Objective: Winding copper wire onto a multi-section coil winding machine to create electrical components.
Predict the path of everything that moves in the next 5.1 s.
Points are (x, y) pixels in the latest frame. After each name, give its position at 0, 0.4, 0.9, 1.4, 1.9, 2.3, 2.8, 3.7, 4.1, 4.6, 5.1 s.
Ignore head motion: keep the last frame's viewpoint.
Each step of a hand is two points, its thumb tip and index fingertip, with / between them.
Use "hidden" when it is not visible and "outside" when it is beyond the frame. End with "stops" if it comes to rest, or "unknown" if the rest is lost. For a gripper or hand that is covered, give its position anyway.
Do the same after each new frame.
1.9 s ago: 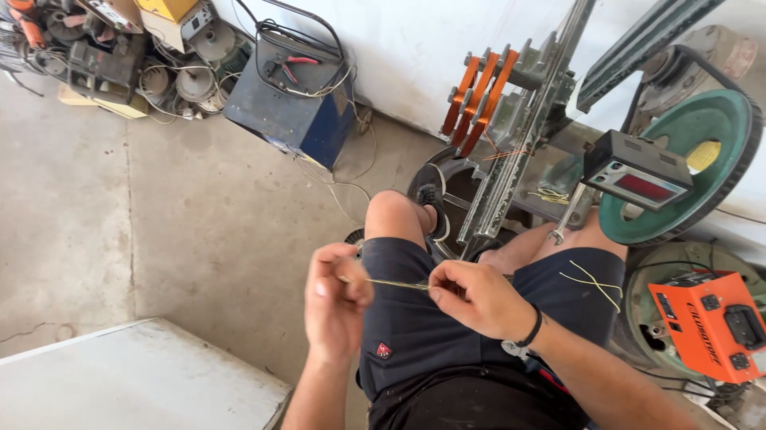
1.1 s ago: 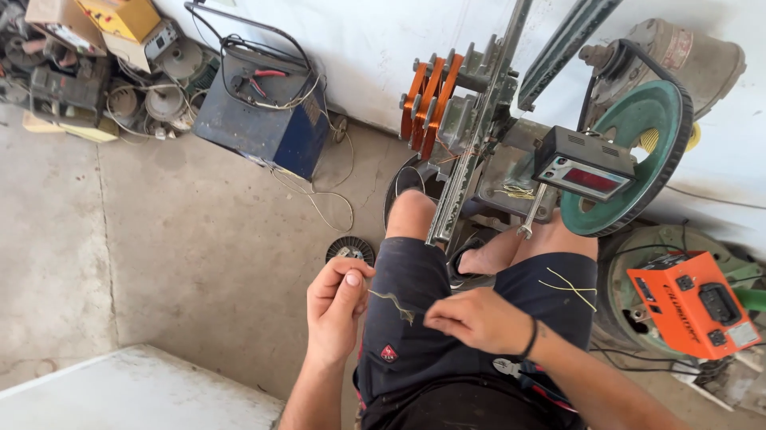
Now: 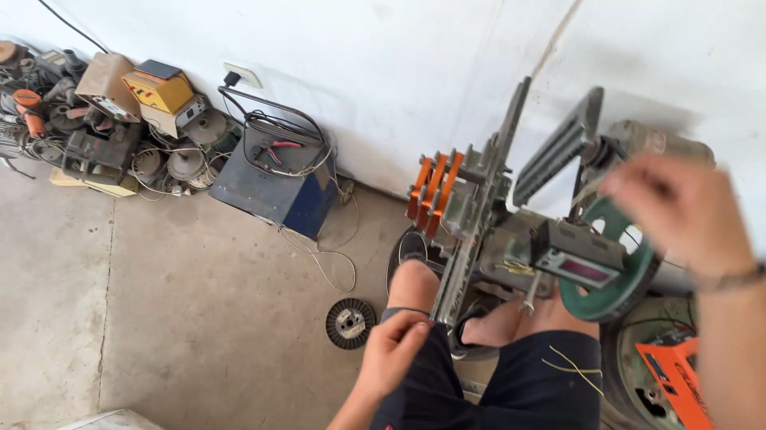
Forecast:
short yellow tie string: (595, 203) (455, 152) (426, 176) (432, 177) (428, 177) (428, 180) (422, 180) (416, 181) (414, 189) (414, 175) (420, 185)
short yellow tie string: hidden hidden (373, 262) (405, 210) (405, 213) hidden hidden hidden hidden hidden hidden
left hand: (423, 325)/(431, 328) (418, 297)/(428, 288) (383, 216)/(392, 208) (395, 199)/(404, 195) (405, 185)/(421, 174) (417, 192)/(421, 197) (406, 185)/(413, 191) (415, 192)/(417, 189) (410, 190)/(410, 182) (401, 187)/(414, 183) (396, 176)/(394, 175)
right hand: (611, 179)/(602, 187) (450, 137)/(456, 151) (434, 163)/(454, 171) (440, 162)/(458, 171) (430, 168)/(450, 177) (428, 172)/(447, 179) (436, 175)/(442, 182) (424, 176)/(422, 178) (422, 188)/(426, 191) (417, 177)/(416, 178) (451, 190)/(460, 192)

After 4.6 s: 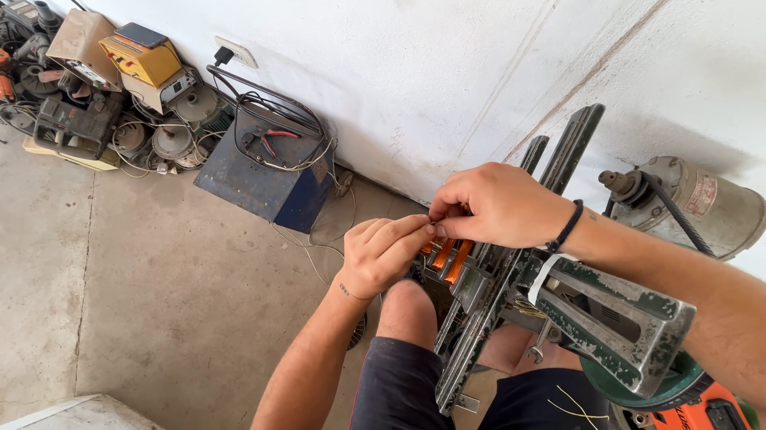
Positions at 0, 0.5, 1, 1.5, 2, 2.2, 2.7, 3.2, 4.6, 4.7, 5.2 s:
short yellow tie string: hidden hidden hidden hidden hidden hidden hidden hidden hidden outside (417, 253)
left hand: (416, 240)/(431, 233) (408, 214)/(406, 212) (437, 238)/(428, 215) (431, 236)/(429, 232) (414, 224)/(419, 222) (419, 233)/(426, 230) (418, 245)/(429, 247) (415, 259)/(421, 264) unknown
right hand: (436, 225)/(434, 223) (476, 245)/(486, 249) (454, 225)/(462, 229) (442, 239)/(446, 215) (437, 242)/(447, 243) (438, 228)/(423, 215) (444, 206)/(458, 213) (459, 188)/(461, 190) outside/(532, 427) outside/(535, 421) (564, 406)/(546, 394)

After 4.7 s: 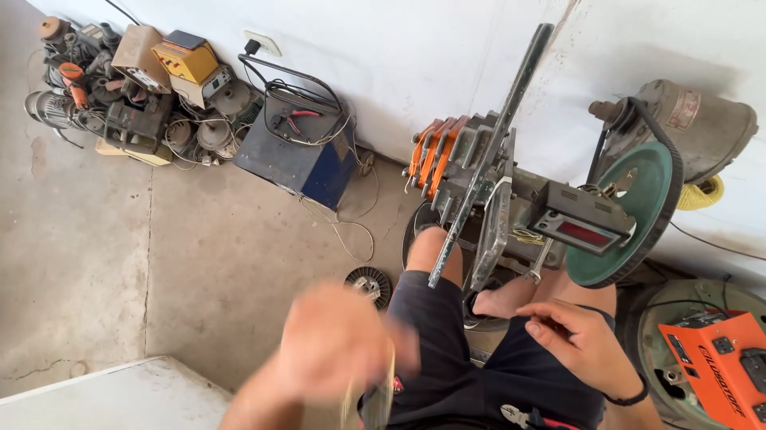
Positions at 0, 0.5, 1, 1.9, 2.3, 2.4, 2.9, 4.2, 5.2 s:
rotating winding frame with copper coils: (485, 177) (485, 177) (485, 177) (485, 177) (482, 176) (483, 174) (490, 180) (496, 188) (496, 188)
short yellow tie string: (389, 370) (404, 164) (401, 142) (387, 196) (383, 189) (380, 188) (377, 175) (380, 172) (416, 180)
left hand: (386, 322)/(381, 325) (399, 164)/(404, 165) (393, 146)/(398, 144) (416, 171)/(421, 166) (417, 171)/(418, 177) (415, 171)/(420, 176) (414, 180)/(402, 177) (409, 180)/(398, 174) (416, 205)/(414, 205)
right hand: (532, 325)/(520, 315) (557, 317)/(542, 311) (562, 301)/(547, 296) (562, 298)/(547, 295) (563, 296)/(548, 294) (561, 296)/(547, 295) (546, 247)/(515, 223) (434, 162)/(443, 177) (429, 168)/(436, 164)

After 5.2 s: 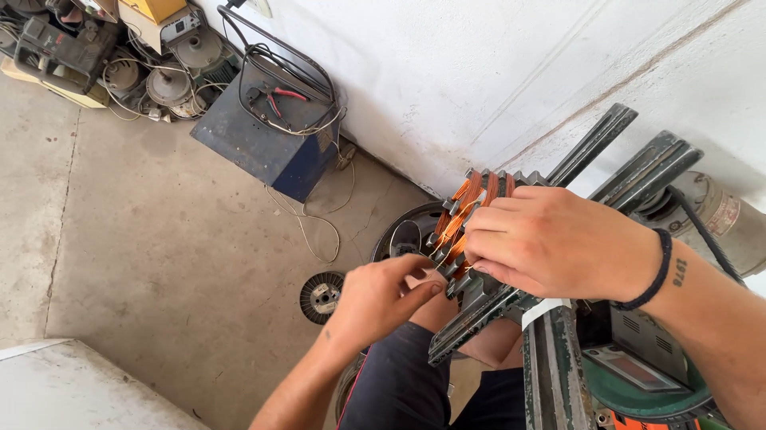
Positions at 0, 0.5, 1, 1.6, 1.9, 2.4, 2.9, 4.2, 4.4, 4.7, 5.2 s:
short yellow tie string: (445, 258) (447, 258) (443, 265) (461, 284) (457, 259) (460, 257) (457, 250) (473, 260) (470, 254) (466, 259) (454, 256)
left hand: (436, 283)/(430, 277) (438, 283)/(432, 279) (434, 287)/(438, 290) (467, 276)/(463, 274) (459, 271)/(470, 268) (450, 262)/(452, 256) (445, 250)/(452, 254) (460, 255)/(458, 262) (462, 256)/(449, 253) (460, 257)/(461, 264) (449, 264)/(449, 261)
right hand: (475, 262)/(482, 255) (479, 253)/(493, 251) (478, 252)/(498, 251) (466, 276)/(475, 273) (475, 238)/(456, 228) (469, 260)/(496, 262) (472, 250)/(464, 238) (484, 261)/(515, 271) (486, 258)/(521, 270) (468, 262)/(492, 263) (467, 264)/(487, 263)

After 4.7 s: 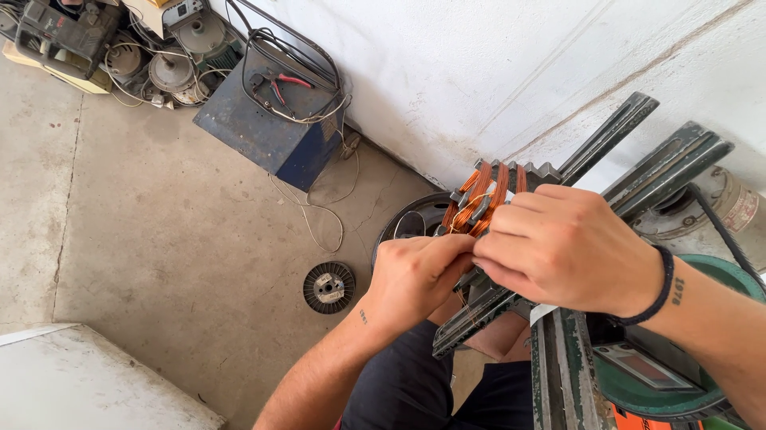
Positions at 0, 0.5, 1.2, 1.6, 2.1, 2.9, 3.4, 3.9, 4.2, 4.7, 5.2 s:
rotating winding frame with copper coils: (536, 272) (536, 272) (536, 272) (536, 272) (528, 276) (556, 262) stops
short yellow tie string: hidden hidden hidden hidden hidden outside (572, 420) (613, 427) outside (566, 418) outside
left hand: (466, 247)/(467, 253) (454, 254)/(455, 251) (449, 255)/(453, 263) (446, 266)/(466, 271) (439, 259)/(467, 268) outside (546, 425)/(544, 421) (543, 421)/(540, 417) outside (566, 424)/outside outside
right hand: (475, 252)/(500, 253) (473, 255)/(493, 253) (470, 242)/(487, 246) (489, 200)/(509, 216) (474, 194)/(489, 204) outside outside outside outside outside outside

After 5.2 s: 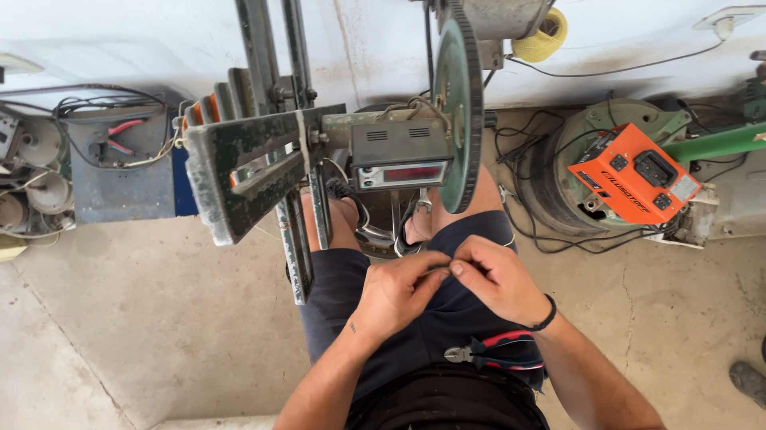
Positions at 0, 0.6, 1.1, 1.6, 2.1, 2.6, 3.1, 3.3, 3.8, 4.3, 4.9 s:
short yellow tie string: (448, 265) (442, 261) (445, 262) (446, 263) (447, 272) (437, 261) (441, 275) (437, 280) (472, 261) (468, 276) (488, 266)
left hand: (443, 270)/(445, 268) (428, 262)/(437, 266) (434, 269)/(437, 266) (437, 266)/(441, 262) (438, 272)/(442, 268) (434, 284)/(433, 260) (419, 297)/(417, 293) (394, 347)/(392, 342) (413, 313)/(418, 278) (418, 289)/(414, 295) (313, 301)/(331, 297)
right hand: (455, 261)/(456, 272) (454, 266)/(453, 255) (449, 267)/(449, 259) (449, 263)/(448, 261) (445, 269)/(444, 268) (445, 269)/(446, 269) (456, 261)/(454, 262) (463, 245)/(462, 246) (494, 259)/(490, 260) (509, 274)/(510, 274) (553, 256)/(547, 249)

